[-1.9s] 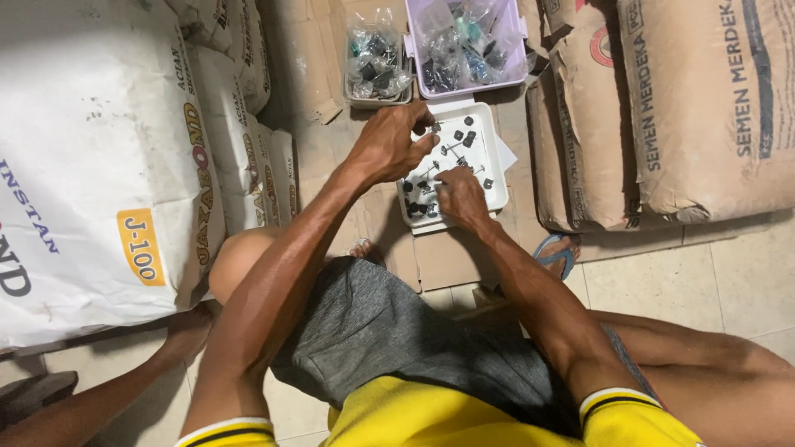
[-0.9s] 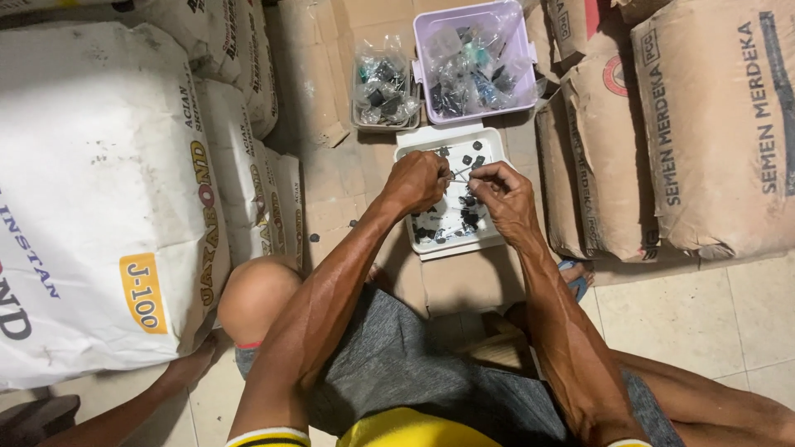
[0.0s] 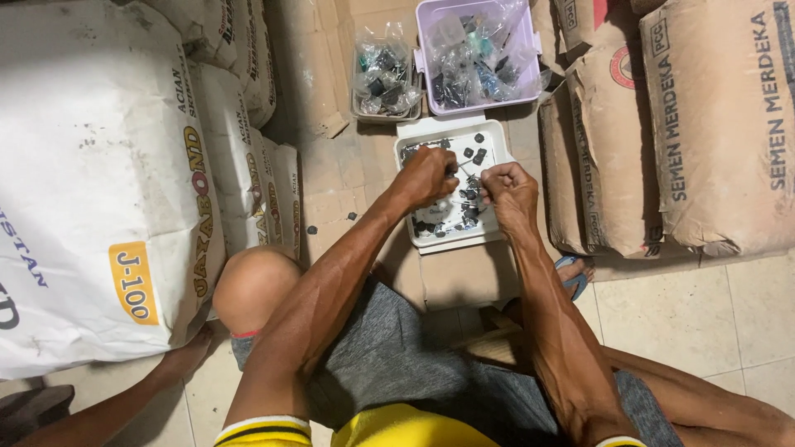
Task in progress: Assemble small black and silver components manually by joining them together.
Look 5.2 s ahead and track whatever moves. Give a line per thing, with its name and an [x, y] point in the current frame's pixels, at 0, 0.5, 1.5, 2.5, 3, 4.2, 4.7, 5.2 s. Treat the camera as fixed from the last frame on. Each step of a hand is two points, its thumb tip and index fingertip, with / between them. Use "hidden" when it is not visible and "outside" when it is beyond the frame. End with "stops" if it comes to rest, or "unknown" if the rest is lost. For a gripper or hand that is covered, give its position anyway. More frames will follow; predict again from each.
silver nail with black washer: hidden hidden hidden hidden hidden hidden [461, 167] [433, 168]
left hand: [452, 188]/[452, 184] [444, 178]/[443, 181] [447, 173]/[451, 179] [452, 162]/[455, 163] [458, 171]/[455, 165] [434, 171]/[438, 174] [441, 184]/[442, 194] [431, 180]/[430, 182]
right hand: [483, 175]/[486, 174] [474, 210]/[475, 206] [457, 187]/[456, 185] [457, 200]/[466, 196] [440, 181]/[440, 171] [446, 199]/[445, 194] [464, 176]/[462, 168] [434, 176]/[436, 167]

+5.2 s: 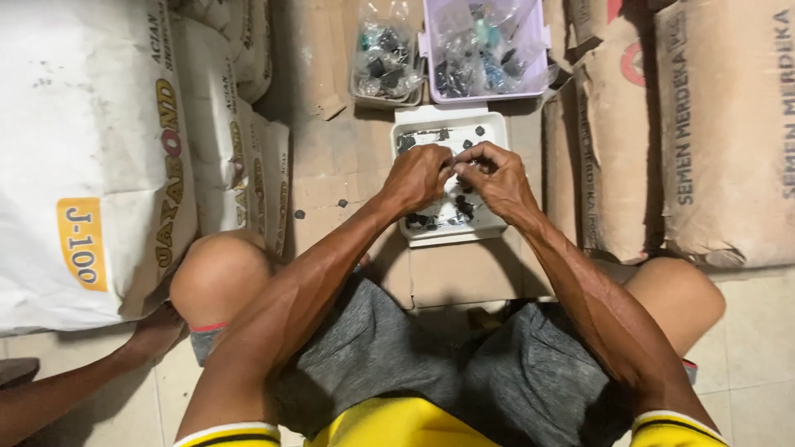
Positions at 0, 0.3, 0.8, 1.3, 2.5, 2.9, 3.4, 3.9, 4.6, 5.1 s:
silver nail with black washer: [452, 163] [454, 167] [440, 151] hidden hidden hidden hidden hidden hidden hidden
silver nail: hidden hidden hidden hidden [473, 163] [468, 159] [465, 148] [458, 160] hidden hidden
left hand: [449, 176]/[446, 178] [453, 176]/[456, 169] [435, 181]/[433, 174] [436, 179]/[435, 167] [465, 166]/[470, 165] [458, 165]/[463, 171] [443, 144]/[448, 142] [440, 157]/[444, 153] [442, 175]/[444, 163] [441, 176]/[447, 180]
right hand: [453, 171]/[456, 162] [456, 168]/[461, 163] [477, 173]/[476, 170] [449, 206]/[445, 198] [484, 163]/[480, 158] [484, 163]/[479, 159] [479, 152]/[476, 144] [468, 167]/[463, 159] [456, 213]/[451, 212] [473, 173]/[467, 163]

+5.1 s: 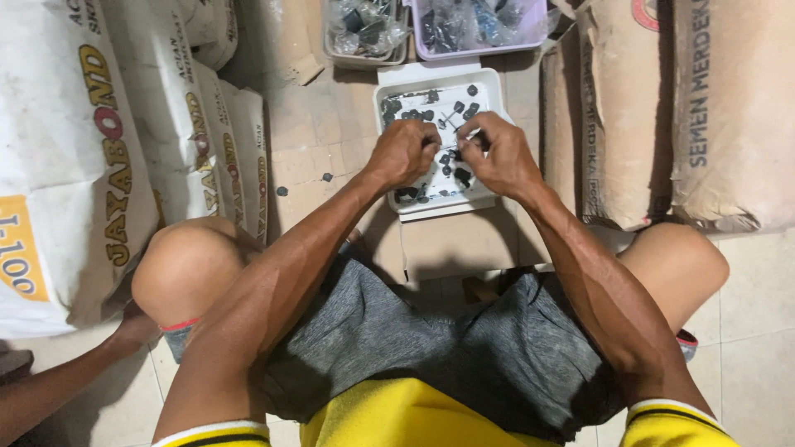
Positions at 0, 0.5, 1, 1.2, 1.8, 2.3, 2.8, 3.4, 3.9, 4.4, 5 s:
silver nail with black washer: hidden hidden hidden hidden hidden hidden [468, 127] [449, 136] [456, 146] hidden hidden
left hand: [432, 149]/[438, 152] [436, 139]/[442, 147] [450, 123]/[436, 114] [445, 129]/[446, 128] [425, 120]/[416, 102] [431, 126]/[431, 114] [443, 138]/[450, 143] [441, 138]/[448, 134] [427, 143]/[423, 144] [416, 133]/[420, 119] [402, 162]/[406, 157]
right hand: [466, 144]/[459, 134] [464, 146]/[466, 140] [466, 136]/[468, 124] [454, 150]/[456, 134] [461, 147]/[459, 132] [454, 193]/[456, 187] [477, 121]/[472, 113] [459, 142]/[459, 130] [458, 155]/[459, 147] [475, 175]/[468, 161] [492, 163]/[484, 157]

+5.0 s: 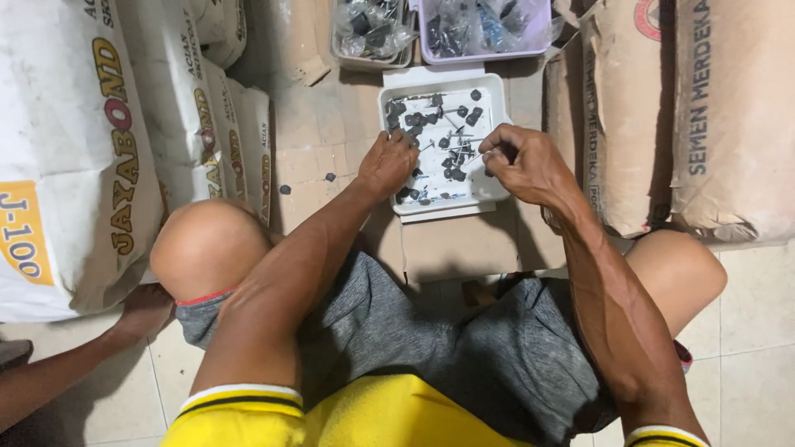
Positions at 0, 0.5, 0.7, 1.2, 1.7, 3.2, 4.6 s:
silver nail: [477, 156] [486, 167] [488, 170] [491, 172] [489, 170] [454, 151] hidden
left hand: [404, 162]/[409, 157] [408, 157]/[413, 156] [414, 153]/[415, 154] [414, 156]/[421, 152] [418, 156]/[422, 158] [444, 142]/[443, 134] [462, 85]/[445, 94]
right hand: [492, 164]/[485, 158] [499, 170]/[491, 163] [502, 173]/[494, 166] [504, 176]/[496, 169] [503, 177]/[495, 172] [469, 158]/[461, 148] [452, 149]/[460, 152]

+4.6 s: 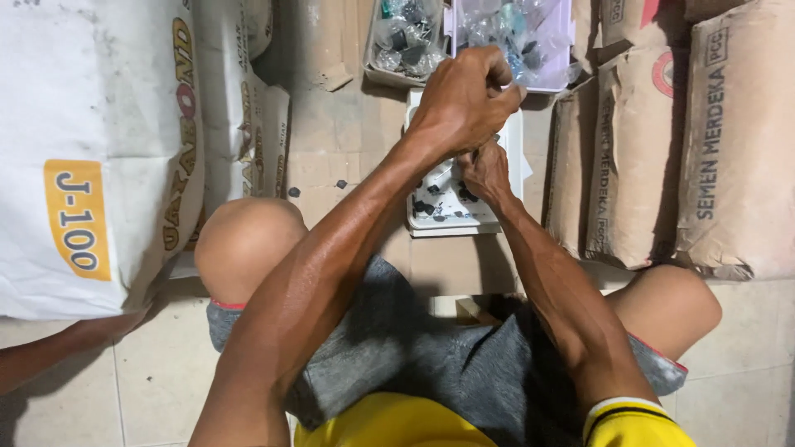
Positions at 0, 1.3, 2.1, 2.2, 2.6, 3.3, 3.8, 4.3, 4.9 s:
small black square washer: hidden [479, 120] [494, 126] [493, 122] [481, 141] hidden hidden hidden hidden
silver nail with black washer: hidden [509, 127] [500, 129] [499, 128] [485, 143] hidden hidden hidden hidden
silver nail with black washer: hidden hidden hidden hidden hidden hidden [482, 147] [476, 131] hidden
left hand: [517, 90]/[502, 96] [481, 118]/[473, 112] [485, 131]/[486, 124] [485, 130]/[485, 122] [481, 141]/[489, 138] [471, 93]/[466, 92] [475, 139]/[476, 132] [456, 141]/[460, 140] [456, 138]/[463, 141]
right hand: [468, 154]/[475, 157] [521, 136]/[520, 122] [518, 131]/[515, 121] [510, 136]/[510, 125] [486, 147]/[490, 134] [430, 152]/[431, 154] [483, 152]/[487, 142] [490, 147]/[490, 136] [483, 164]/[472, 152]

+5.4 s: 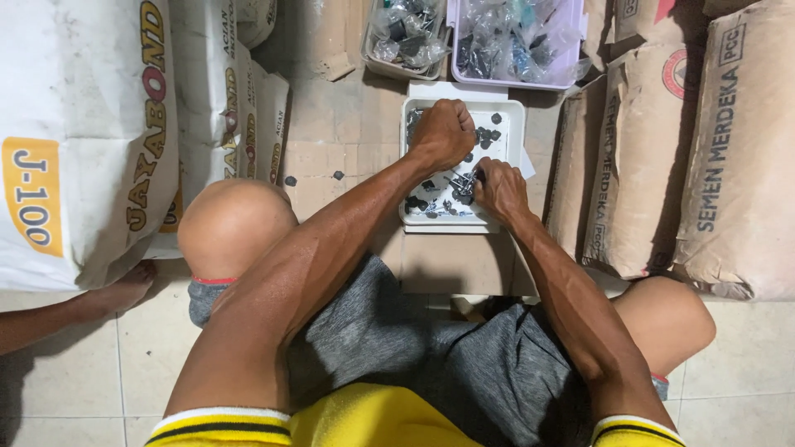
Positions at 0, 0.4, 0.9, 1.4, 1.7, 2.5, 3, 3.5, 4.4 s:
silver nail with black washer: [479, 175] [505, 136] [501, 129] [515, 142] [511, 139] hidden hidden hidden hidden
left hand: [463, 133]/[470, 138] [468, 134]/[473, 133] [482, 138]/[484, 133] [495, 144]/[498, 142] [500, 134]/[505, 136] [506, 139]/[501, 136] [492, 143]/[476, 133] [466, 130]/[455, 130] [463, 133]/[470, 123]
right hand: [479, 184]/[479, 175] [508, 148]/[505, 131] [515, 129]/[523, 116] [531, 138]/[541, 127] [513, 135]/[517, 125] [499, 160]/[498, 150] [479, 181]/[477, 178] [481, 165]/[470, 158] [452, 141]/[455, 151]

